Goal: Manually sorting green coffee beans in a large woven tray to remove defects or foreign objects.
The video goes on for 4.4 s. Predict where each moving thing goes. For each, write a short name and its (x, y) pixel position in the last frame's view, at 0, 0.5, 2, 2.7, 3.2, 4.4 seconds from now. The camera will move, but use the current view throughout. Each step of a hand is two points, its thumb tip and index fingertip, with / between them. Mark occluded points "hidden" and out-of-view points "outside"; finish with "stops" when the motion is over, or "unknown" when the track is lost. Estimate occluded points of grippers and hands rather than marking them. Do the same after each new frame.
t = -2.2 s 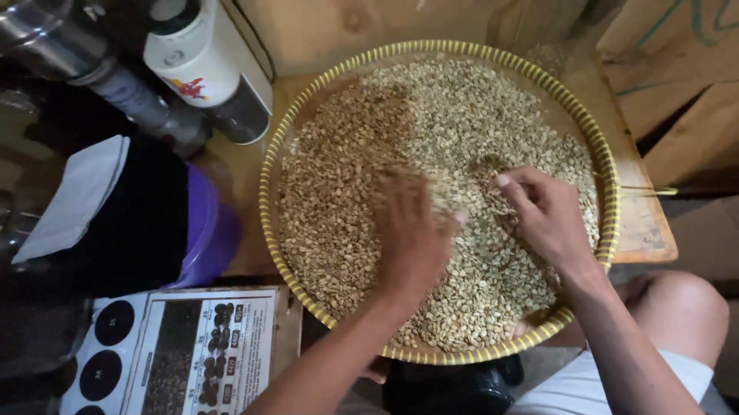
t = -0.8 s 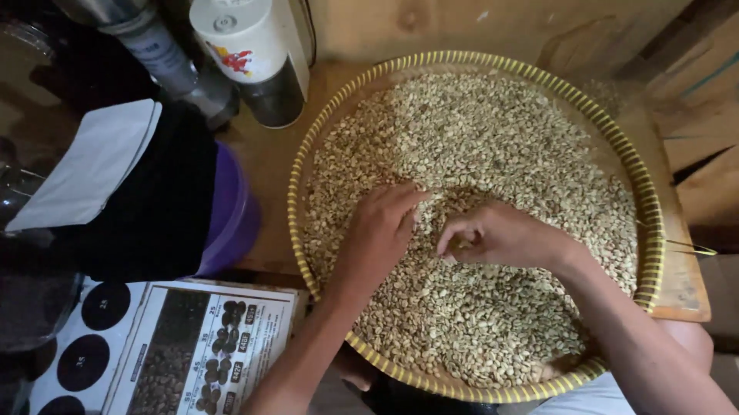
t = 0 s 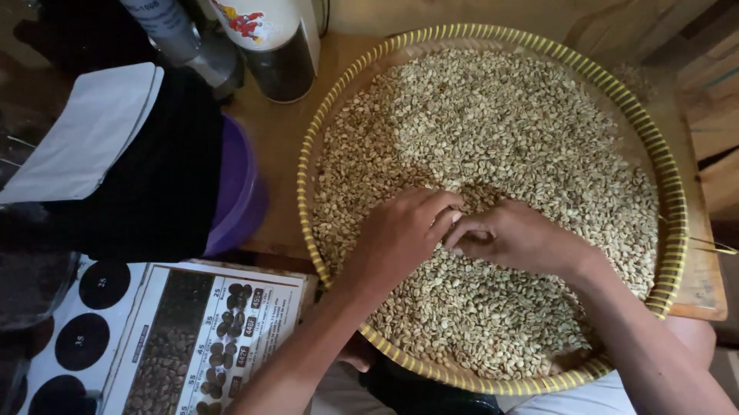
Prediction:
left hand: (452, 210)/(453, 201) (439, 233)/(440, 224) (447, 238)/(440, 241) (442, 241)/(435, 231) (439, 237)/(441, 229) (442, 236)/(438, 224)
right hand: (464, 252)/(449, 245) (488, 200)/(484, 221) (487, 213)/(479, 224) (495, 301)/(486, 295) (494, 303)/(476, 298) (486, 279)/(482, 270)

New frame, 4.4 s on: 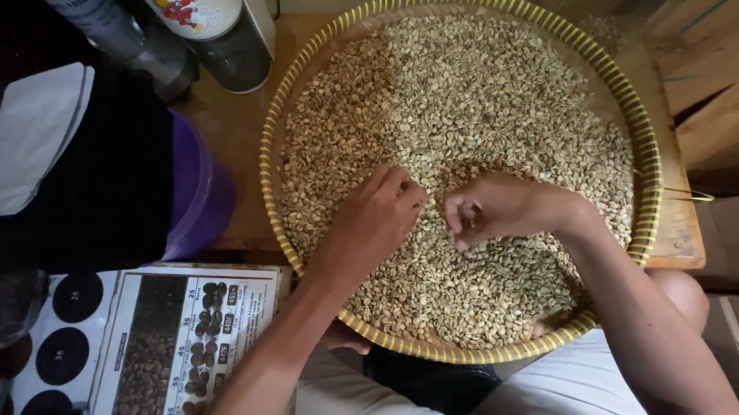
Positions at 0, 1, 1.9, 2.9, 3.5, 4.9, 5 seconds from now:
pile of green coffee beans: (456, 181) (456, 181) (456, 181) (456, 181) (456, 181) (463, 195) (465, 203)
small handful of defective coffee beans: hidden hidden (483, 168) (587, 102) hidden hidden hidden
left hand: (414, 209)/(408, 197) (412, 208)/(408, 199) (412, 196)/(410, 187) (420, 198)/(418, 193) (410, 204)/(416, 189) (401, 145)/(365, 126) (424, 141)/(397, 114)
right hand: (461, 249)/(457, 240) (468, 265)/(459, 262) (473, 147)/(456, 170) (632, 49)/(607, 14) outside (443, 179)/(449, 105) (422, 232)/(422, 143)

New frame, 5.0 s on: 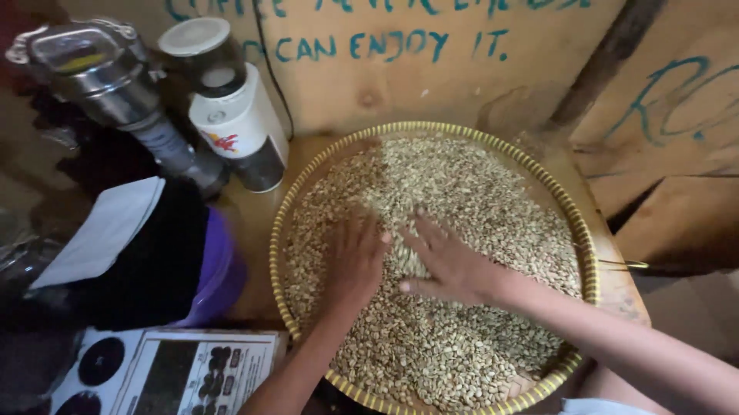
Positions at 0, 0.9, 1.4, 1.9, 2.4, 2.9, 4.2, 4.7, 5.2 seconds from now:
pile of green coffee beans: (431, 269) (430, 259) (429, 265) (426, 256) stops
left hand: (391, 220)/(376, 204) (417, 212)/(436, 189) (395, 203)/(377, 188) (374, 220)/(378, 187) (371, 211)/(374, 193) (362, 206)/(365, 200) (396, 215)/(395, 208) (390, 218)/(392, 205) (393, 220)/(397, 210)
right hand: (394, 288)/(394, 224) (435, 286)/(426, 219) (424, 219)/(409, 187) (434, 204)/(413, 184) (400, 222)/(394, 217) (389, 263)/(383, 256) (412, 227)/(410, 218) (437, 209)/(437, 202) (413, 253)/(403, 251)

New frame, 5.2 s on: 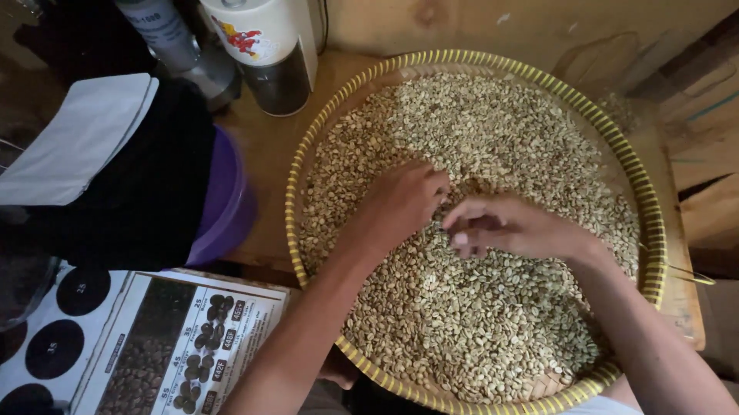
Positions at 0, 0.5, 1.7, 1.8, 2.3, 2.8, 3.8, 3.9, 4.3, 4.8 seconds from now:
left hand: (435, 191)/(441, 179) (437, 208)/(437, 190) (437, 204)/(439, 204) (439, 199)/(443, 196) (439, 209)/(435, 202) (446, 210)/(439, 202) (438, 207)/(437, 201) (435, 203)/(435, 198) (437, 193)/(435, 191) (426, 175)/(405, 153)
right hand: (461, 239)/(447, 233) (490, 184)/(480, 165) (473, 228)/(454, 224) (479, 207)/(459, 200) (490, 198)/(476, 199) (484, 222)/(467, 226) (485, 198)/(477, 199) (483, 207)/(476, 208) (478, 286)/(452, 286) (489, 185)/(487, 174)

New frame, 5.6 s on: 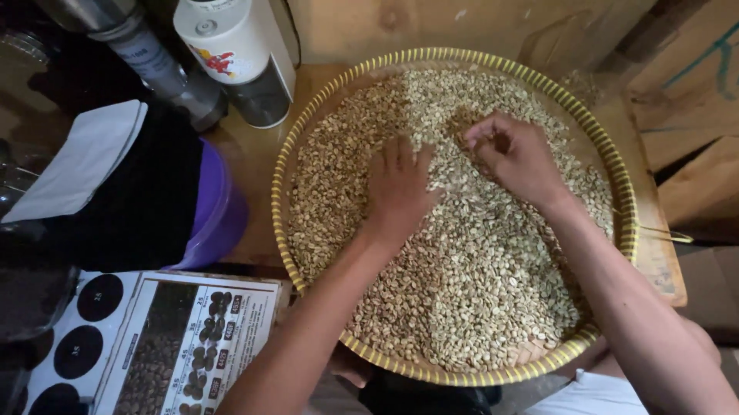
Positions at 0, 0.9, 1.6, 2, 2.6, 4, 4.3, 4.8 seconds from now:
left hand: (444, 183)/(425, 136) (404, 207)/(412, 187) (386, 227)/(410, 215) (384, 219)/(412, 198) (354, 186)/(367, 151) (402, 225)/(401, 222) (407, 230)/(404, 225) (415, 239)/(410, 236)
right hand: (478, 148)/(471, 140) (458, 184)/(448, 181) (433, 225)/(429, 221) (437, 212)/(439, 209) (407, 248)/(399, 242) (441, 179)/(440, 186) (453, 163)/(449, 181) (502, 154)/(498, 181)

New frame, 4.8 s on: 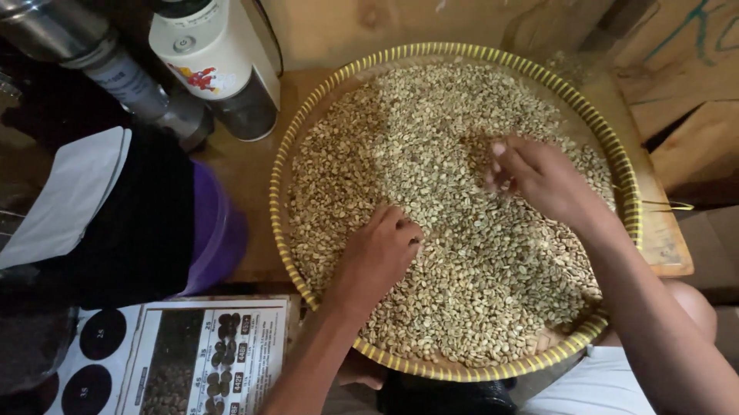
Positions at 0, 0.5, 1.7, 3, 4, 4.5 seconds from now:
left hand: (415, 243)/(410, 240) (418, 244)/(419, 233) (407, 219)/(415, 212) (431, 247)/(441, 235) (428, 252)/(432, 244) (428, 250)/(430, 240)
right hand: (496, 149)/(494, 176) (473, 272)/(472, 269) (444, 266)/(427, 291) (481, 196)/(462, 197) (469, 234)/(458, 225) (463, 241)/(453, 229)

